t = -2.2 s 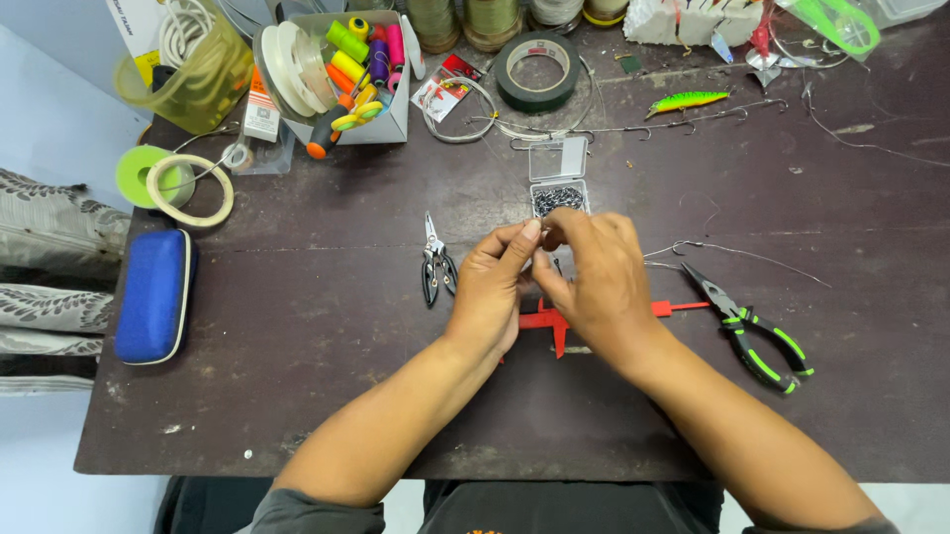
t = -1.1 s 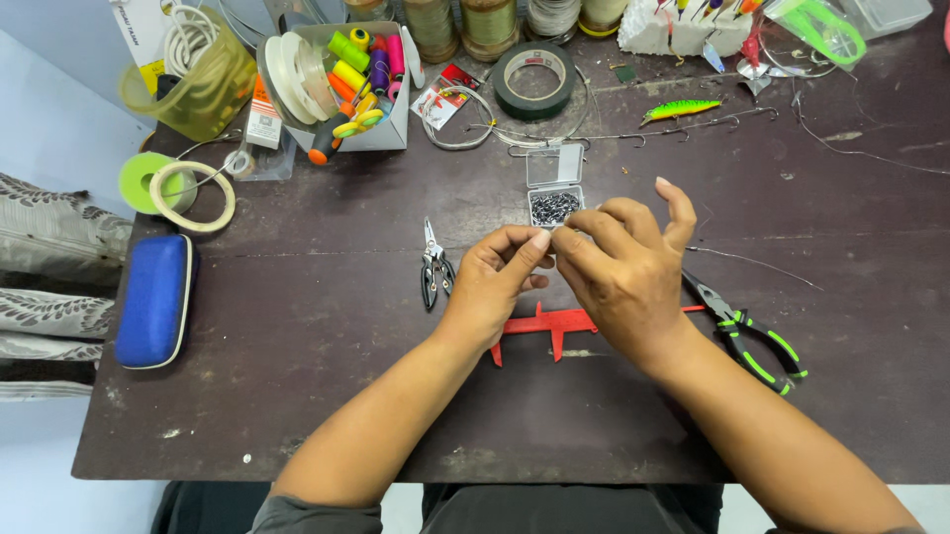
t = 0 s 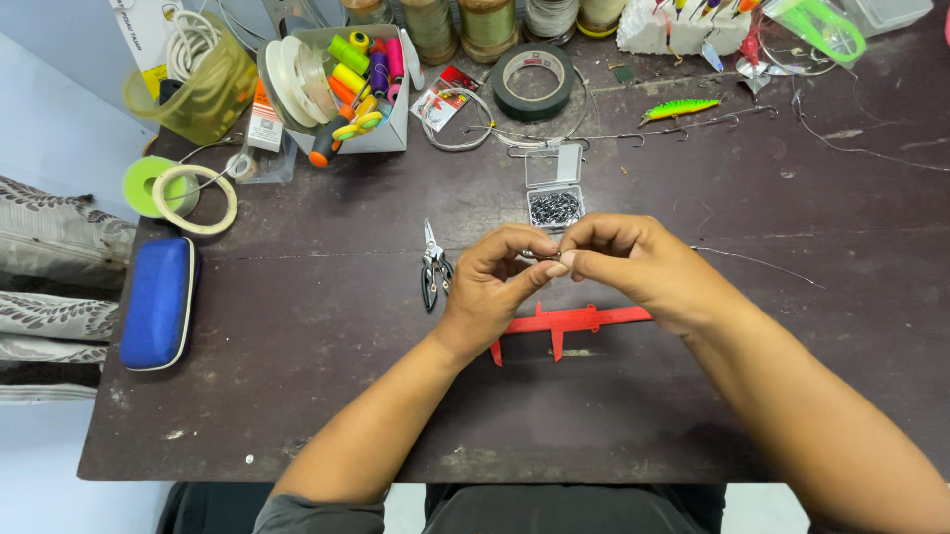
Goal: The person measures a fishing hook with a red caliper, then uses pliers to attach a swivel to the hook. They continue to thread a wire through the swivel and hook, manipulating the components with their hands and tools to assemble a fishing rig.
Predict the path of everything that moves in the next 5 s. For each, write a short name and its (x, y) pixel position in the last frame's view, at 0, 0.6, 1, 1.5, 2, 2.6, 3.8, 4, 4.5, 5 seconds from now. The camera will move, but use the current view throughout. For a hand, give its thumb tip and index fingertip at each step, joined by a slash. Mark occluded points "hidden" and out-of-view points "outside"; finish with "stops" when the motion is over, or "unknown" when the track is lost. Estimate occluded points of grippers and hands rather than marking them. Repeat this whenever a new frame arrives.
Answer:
thin metal wire with swivel: (537, 257) (521, 253) (489, 232) (491, 238) (488, 234) (493, 235) (498, 234) (502, 233) (503, 236) (498, 244)
left hand: (561, 266)/(552, 247) (556, 258)/(553, 248) (525, 230)/(526, 234) (528, 241)/(528, 241) (518, 234)/(520, 236) (528, 240)/(525, 243) (527, 240)/(524, 248) (532, 241)/(536, 255) (529, 237)/(535, 246) (538, 240)/(537, 246)
right hand: (561, 263)/(553, 262) (565, 263)/(562, 268) (596, 192)/(575, 187) (549, 232)/(545, 237) (548, 240)/(554, 237) (554, 237)/(548, 237) (581, 256)/(566, 245) (590, 242)/(569, 241) (558, 253)/(555, 252) (566, 256)/(547, 252)

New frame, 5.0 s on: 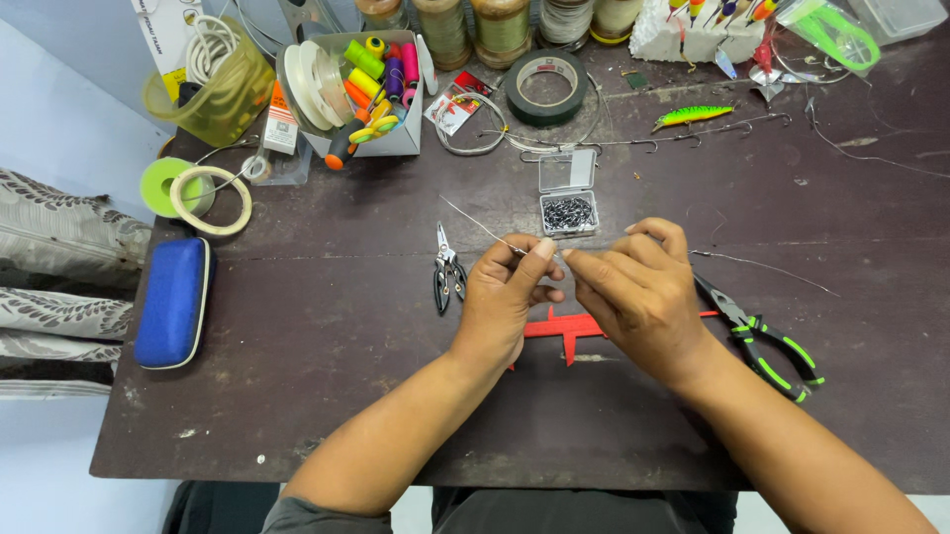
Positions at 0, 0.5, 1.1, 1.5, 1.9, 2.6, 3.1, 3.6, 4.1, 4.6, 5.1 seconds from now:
thin metal wire with swivel: (514, 248) (518, 250) (529, 254) (527, 263) (538, 255) (532, 266) (529, 261) (546, 271) (534, 289) (528, 291) (527, 295)
left hand: (552, 245)/(550, 251) (556, 253)/(552, 252) (561, 256)/(564, 259) (560, 263)/(559, 263) (561, 252)/(570, 264) (569, 269)/(569, 269) (562, 263)/(562, 265) (572, 271)/(578, 279) (573, 289)/(572, 286) (567, 287)/(569, 280) (579, 298)/(578, 280)
right hand: (582, 261)/(564, 256) (592, 265)/(577, 264) (600, 274)/(580, 267) (602, 285)/(579, 276) (601, 287)/(573, 277) (596, 283)/(582, 286) (597, 278)/(578, 277) (594, 295)/(582, 298) (588, 300)/(584, 303) (591, 290)/(581, 290) (615, 282)/(593, 289)

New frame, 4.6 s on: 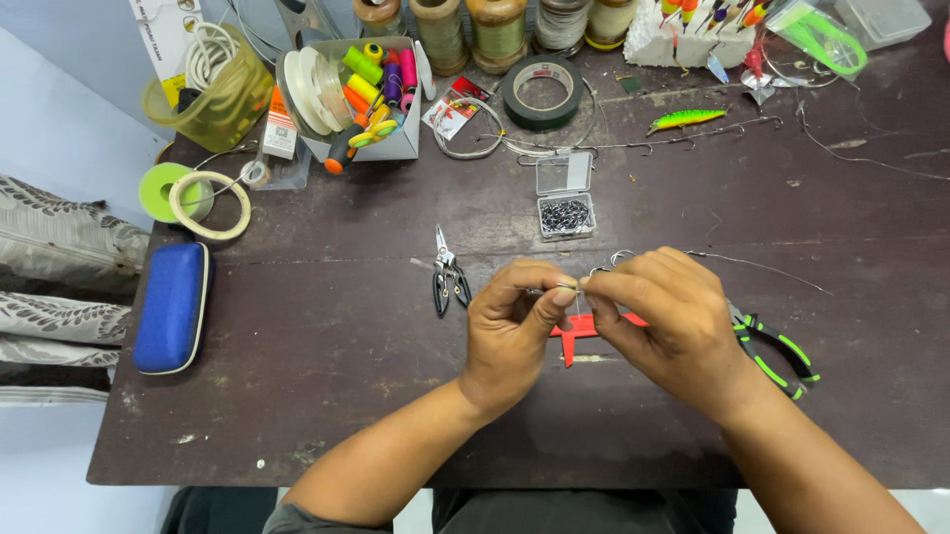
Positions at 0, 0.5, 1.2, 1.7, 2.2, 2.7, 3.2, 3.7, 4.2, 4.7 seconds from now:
thin metal wire with swivel: (527, 291) (526, 294) (530, 276) (533, 283) (522, 315) (524, 290) (521, 291) (519, 288) (520, 281) (519, 275)
left hand: (565, 287)/(567, 280) (577, 297)/(576, 280) (572, 278)/(581, 265) (576, 284)/(579, 271) (563, 281)/(580, 264) (569, 275)/(573, 270) (573, 281)/(575, 279) (572, 278)/(575, 270) (567, 272)/(568, 268) (560, 267)/(564, 267)
right hand: (589, 289)/(579, 289) (613, 281)/(591, 287) (606, 280)/(589, 282) (593, 286)/(577, 284) (594, 286)/(580, 283) (585, 290)/(576, 290) (597, 287)/(579, 284) (601, 284)/(587, 282) (608, 277)/(591, 278) (627, 267)/(624, 266)

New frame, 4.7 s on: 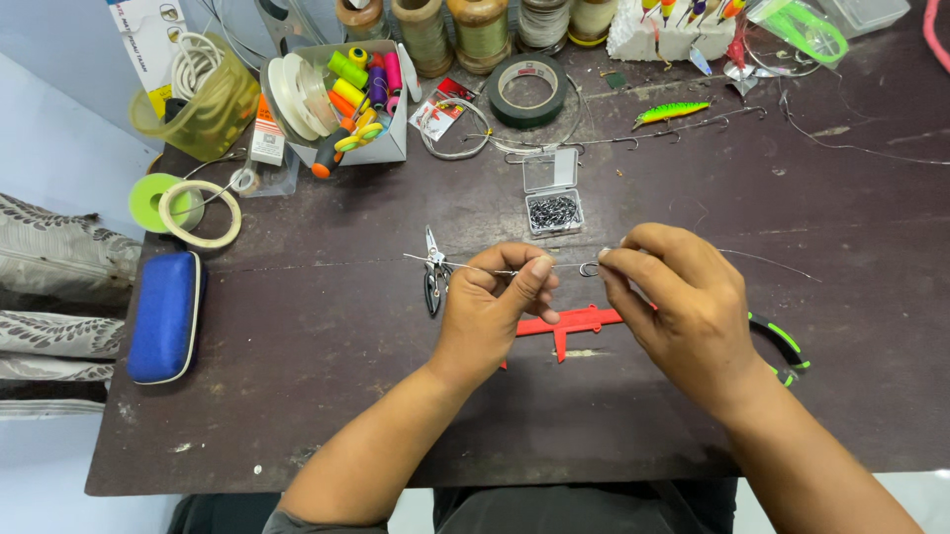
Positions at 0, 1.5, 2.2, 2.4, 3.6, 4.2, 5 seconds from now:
thin metal wire with swivel: (505, 271) (509, 299) (509, 297) (511, 294) (503, 298) (504, 307) (507, 296)
left hand: (545, 262)/(550, 262) (556, 280)/(561, 278) (557, 286)/(562, 282) stops
right hand: (609, 260)/(607, 259) (579, 285)/(567, 289) (580, 295)/(585, 298) (580, 295)/(593, 303) (573, 296)/(582, 292) (570, 301)/(580, 306) (574, 290)/(583, 307)

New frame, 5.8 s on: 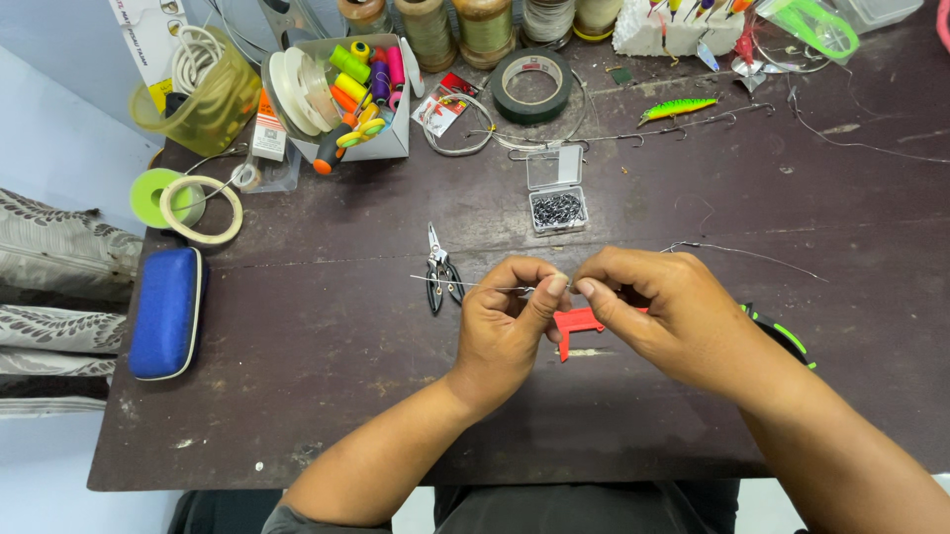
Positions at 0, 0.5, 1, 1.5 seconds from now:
thin metal wire with swivel: (508, 289) (507, 302) (509, 312) (503, 326)
left hand: (559, 281)/(561, 290) (560, 292)/(563, 293) (565, 304)/(566, 302) (573, 307)/(574, 305)
right hand: (583, 291)/(576, 298) (574, 297)/(595, 326) (576, 296)/(633, 322) (584, 296)/(601, 326)

